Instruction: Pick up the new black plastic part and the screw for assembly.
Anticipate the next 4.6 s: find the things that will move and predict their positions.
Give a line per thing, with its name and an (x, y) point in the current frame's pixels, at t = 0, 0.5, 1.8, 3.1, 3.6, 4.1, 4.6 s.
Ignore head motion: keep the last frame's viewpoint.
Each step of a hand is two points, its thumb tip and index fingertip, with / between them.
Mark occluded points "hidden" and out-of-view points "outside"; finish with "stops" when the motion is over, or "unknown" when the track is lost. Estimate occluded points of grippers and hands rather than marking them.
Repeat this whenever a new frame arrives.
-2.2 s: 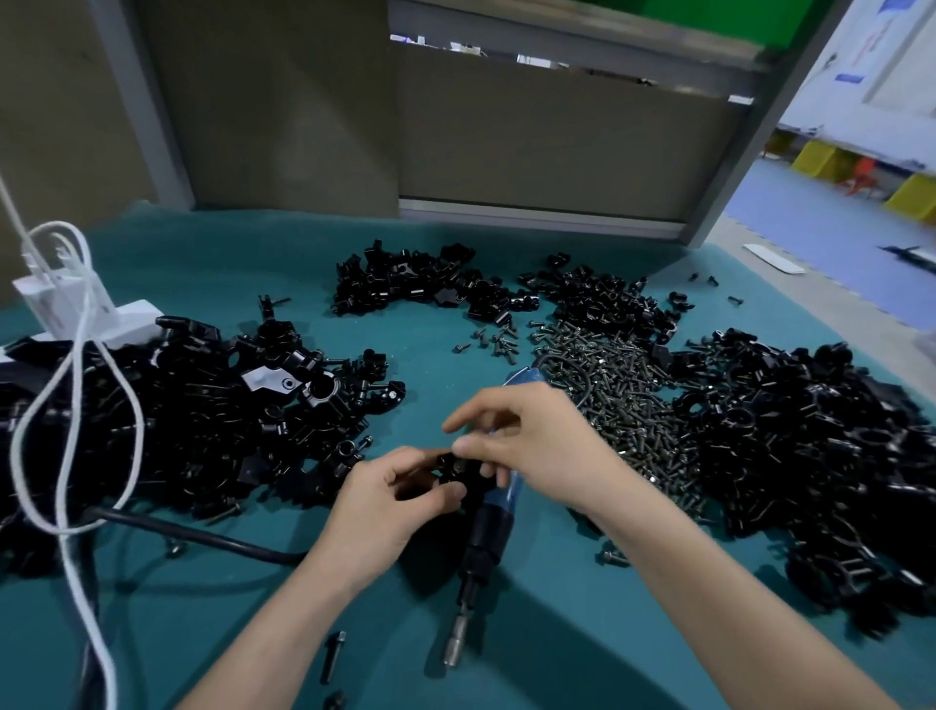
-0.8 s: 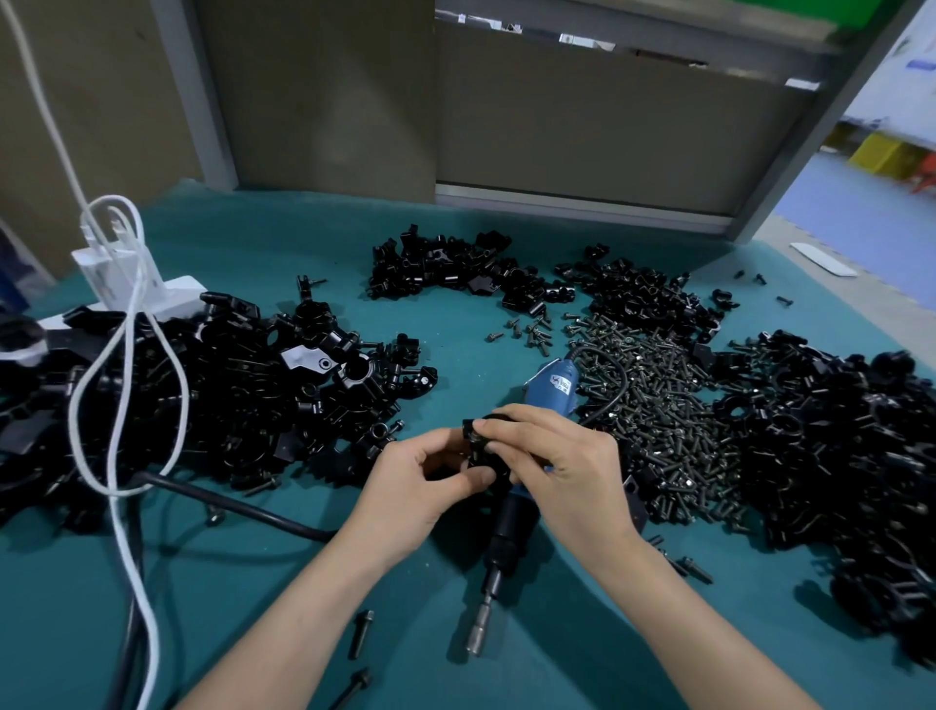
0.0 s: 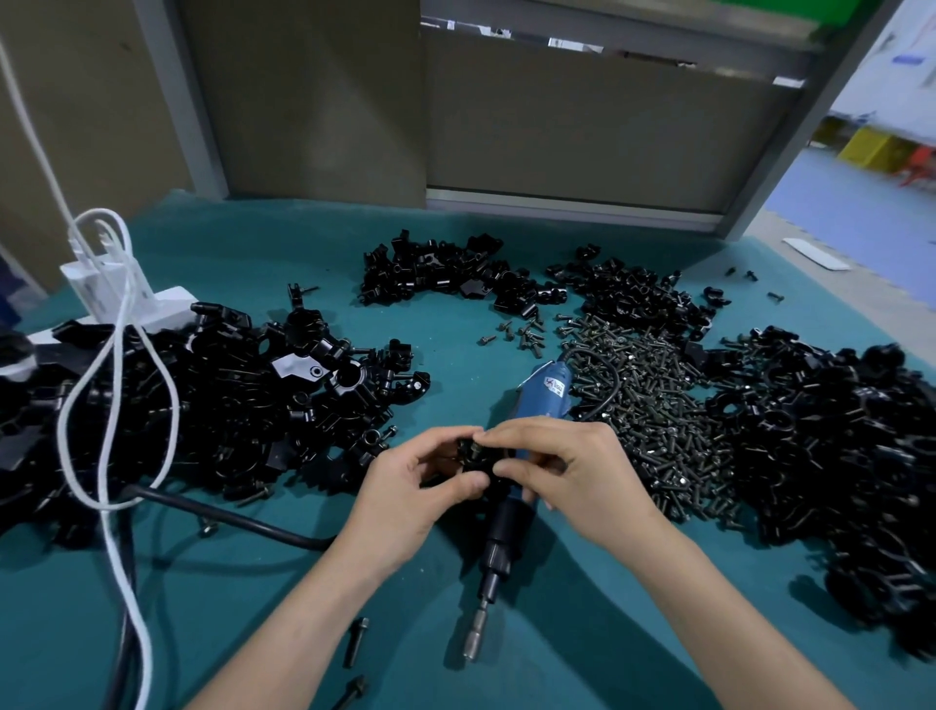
black plastic clamp assembly: (478, 457) (482, 460) (489, 457) (461, 431) (471, 424) (457, 441) (458, 435)
left hand: (484, 482)/(486, 434) (482, 480)/(488, 445) (486, 475)/(485, 439) (457, 444)/(456, 417) (465, 465)/(466, 407) (450, 465)/(465, 405) (446, 462)/(462, 400)
right hand: (497, 467)/(479, 438) (500, 468)/(516, 455) (498, 431)/(492, 451) (475, 450)/(472, 425) (504, 428)/(498, 417) (487, 447)/(485, 441) (494, 441)/(484, 432)

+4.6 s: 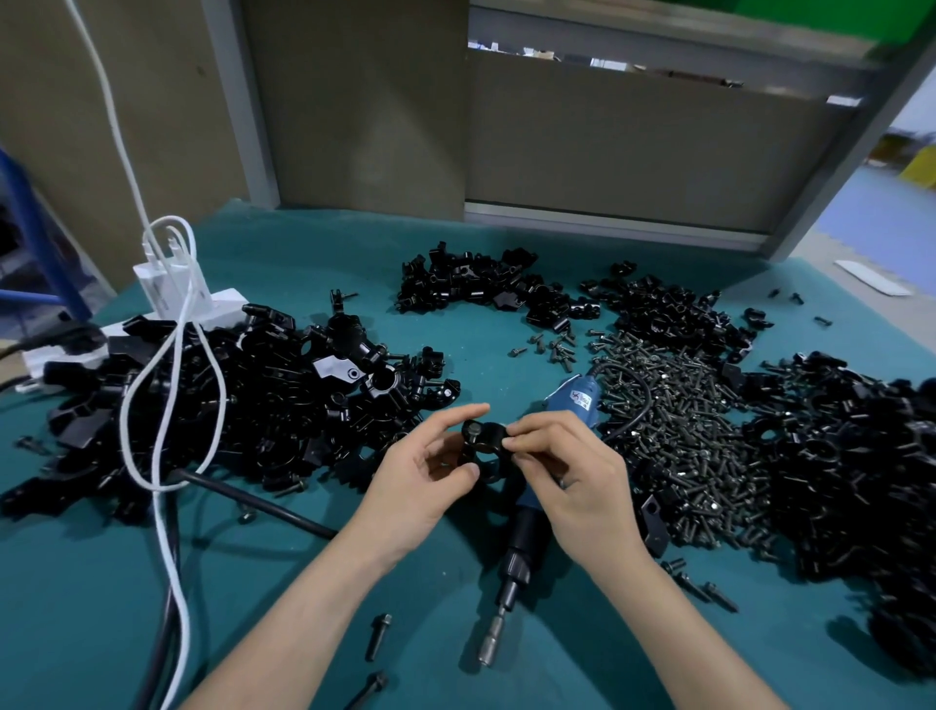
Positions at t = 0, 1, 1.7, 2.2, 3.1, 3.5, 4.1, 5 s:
black plastic clamp assembly: (486, 444) (487, 449) (494, 448) (492, 454) (487, 457) (493, 460) (501, 463) (458, 453)
left hand: (473, 470)/(492, 409) (474, 471)/(498, 424) (489, 462)/(495, 398) (493, 476)/(501, 428) (496, 463)/(502, 451) (498, 469)/(500, 449) (501, 474)/(502, 445) (500, 446)/(491, 449)
right hand: (521, 452)/(511, 442) (509, 466)/(506, 453) (506, 464)/(498, 419) (513, 464)/(498, 424) (515, 468)/(495, 440) (511, 475)/(496, 440) (508, 484)/(518, 421) (532, 443)/(564, 437)

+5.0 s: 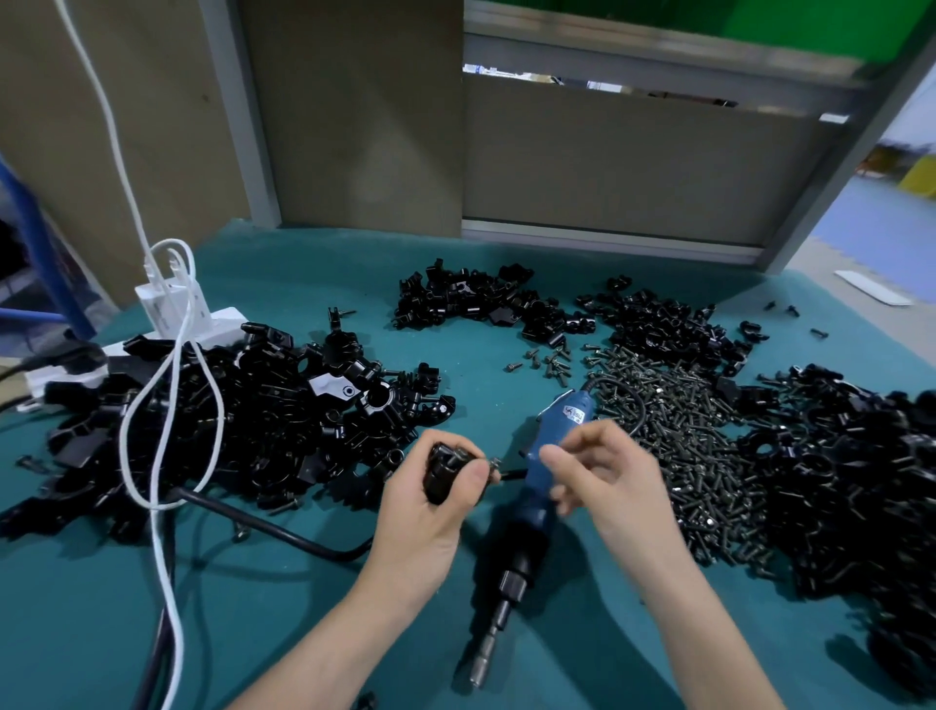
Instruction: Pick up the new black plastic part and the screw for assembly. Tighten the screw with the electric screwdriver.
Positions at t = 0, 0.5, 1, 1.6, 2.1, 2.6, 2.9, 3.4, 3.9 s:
blue electric screwdriver: (532, 508) (589, 445) (583, 356) (591, 354) (593, 354) (586, 351) (581, 350) (577, 347) (585, 354)
black plastic clamp assembly: (449, 470) (433, 459) (441, 470) (438, 471) (443, 476) (440, 476) (440, 479) (439, 477) (448, 483)
left hand: (490, 463)/(483, 465) (466, 451)/(465, 460) (484, 468)/(455, 469) (480, 471)/(450, 473) (476, 472)/(448, 478) (480, 473)/(449, 479) (475, 473)/(447, 480) (477, 474)/(448, 481) (473, 468)/(460, 490)
right hand: (524, 459)/(556, 453) (570, 411)/(548, 427) (620, 295)/(578, 293) (586, 296)/(595, 285) (582, 303)/(601, 292) (574, 301)/(595, 290) (570, 301)/(591, 288) (566, 300)/(584, 286) (590, 299)/(596, 282)

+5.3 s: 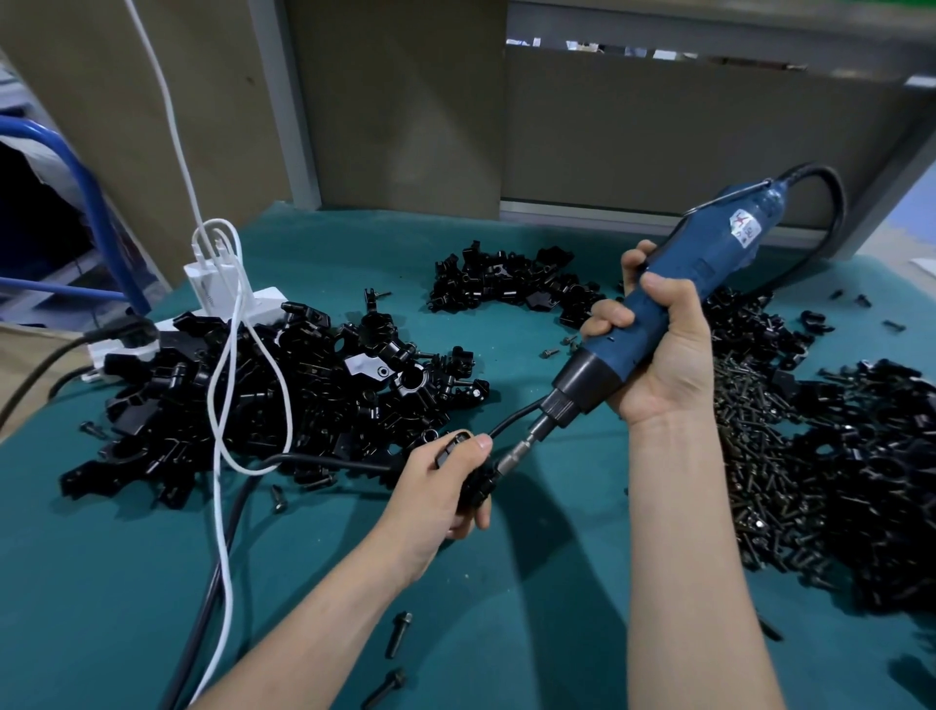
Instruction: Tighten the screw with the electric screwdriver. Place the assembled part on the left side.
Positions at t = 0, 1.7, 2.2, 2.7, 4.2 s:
blue electric screwdriver: (641, 329) hidden (589, 475) (560, 470) (559, 496)

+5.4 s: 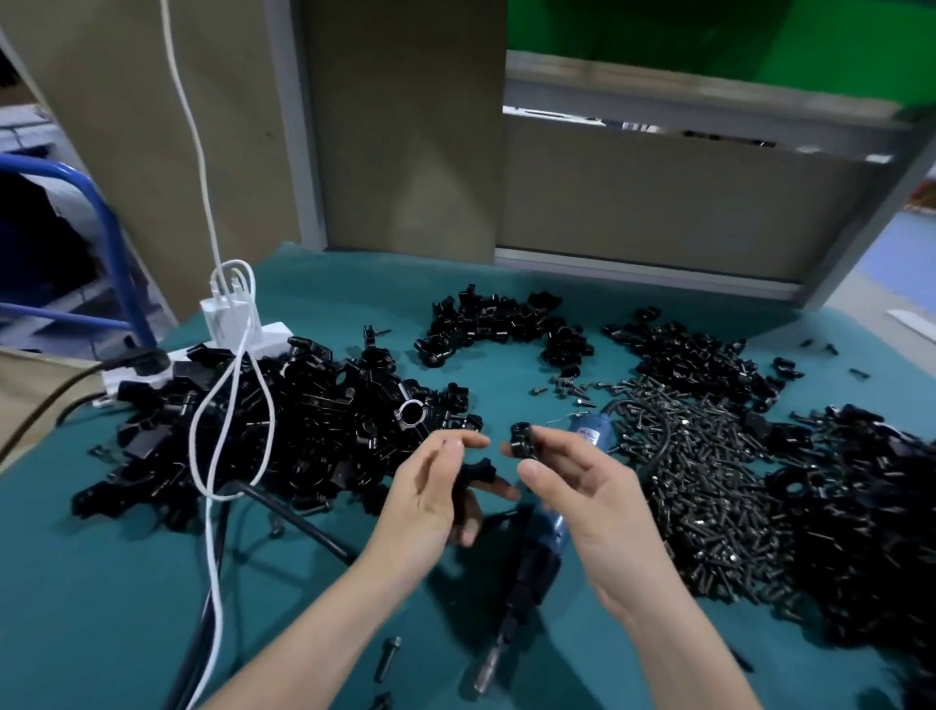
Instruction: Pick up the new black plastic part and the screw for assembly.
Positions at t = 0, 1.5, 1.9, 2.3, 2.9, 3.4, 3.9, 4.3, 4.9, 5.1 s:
black plastic bracket: (471, 479) (487, 529) (489, 525) (490, 522) (492, 520) (493, 522) (476, 528) (483, 525) (494, 525) (494, 522)
small black plastic clamp cap: (521, 439) (494, 518) (498, 514) stops
metal screw: hidden hidden hidden hidden (648, 395) (584, 434) (470, 505) (475, 512) stops
left hand: (467, 434)/(488, 449) (484, 553)/(492, 516) (489, 553)/(493, 505) (493, 549)/(495, 503) (491, 548)/(497, 516) (497, 544)/(491, 512) (492, 545)/(498, 505) (513, 563)/(503, 518) (492, 550)/(502, 513) (493, 545)/(499, 508)
right hand: (519, 468)/(515, 434) (490, 538)/(477, 488) (505, 540)/(492, 490) (705, 389)/(683, 382) (666, 388)/(653, 394) (498, 469)/(489, 452) (475, 509)/(481, 503) (478, 516)/(493, 515) (630, 448)/(617, 430) (637, 446)/(621, 436)

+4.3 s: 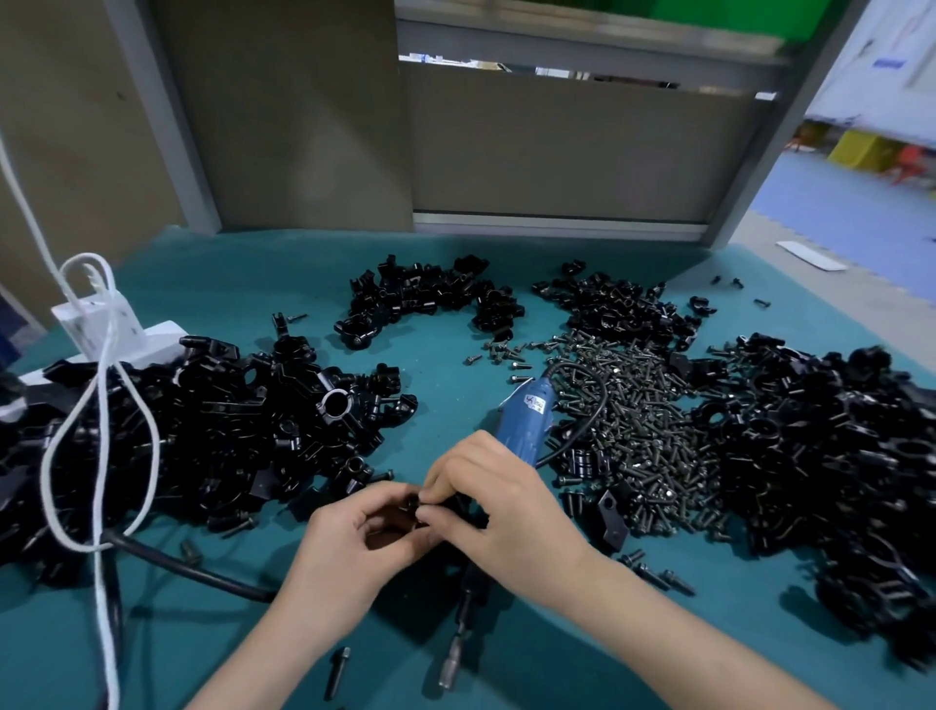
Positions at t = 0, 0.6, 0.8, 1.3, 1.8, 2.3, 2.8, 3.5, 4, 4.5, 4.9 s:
black plastic bracket: (424, 514) (437, 510) stops
metal screw: (414, 502) (422, 504) stops
metal screw: hidden hidden hidden hidden hidden hidden hidden hidden (636, 356) (582, 364) (481, 400)
left hand: (459, 546)/(444, 502) (438, 535)/(443, 496) (439, 531)/(439, 492) (439, 532)/(440, 493) (440, 533)/(439, 492) stops
right hand: (418, 505)/(433, 501) (567, 404)/(554, 389) (574, 402)/(557, 394) (461, 464)/(469, 478) (436, 469)/(463, 481) (432, 471)/(456, 485) (465, 425)/(475, 437) (628, 378)/(622, 375) (645, 347)/(637, 347) (592, 373)/(581, 355) (494, 418)/(474, 397)

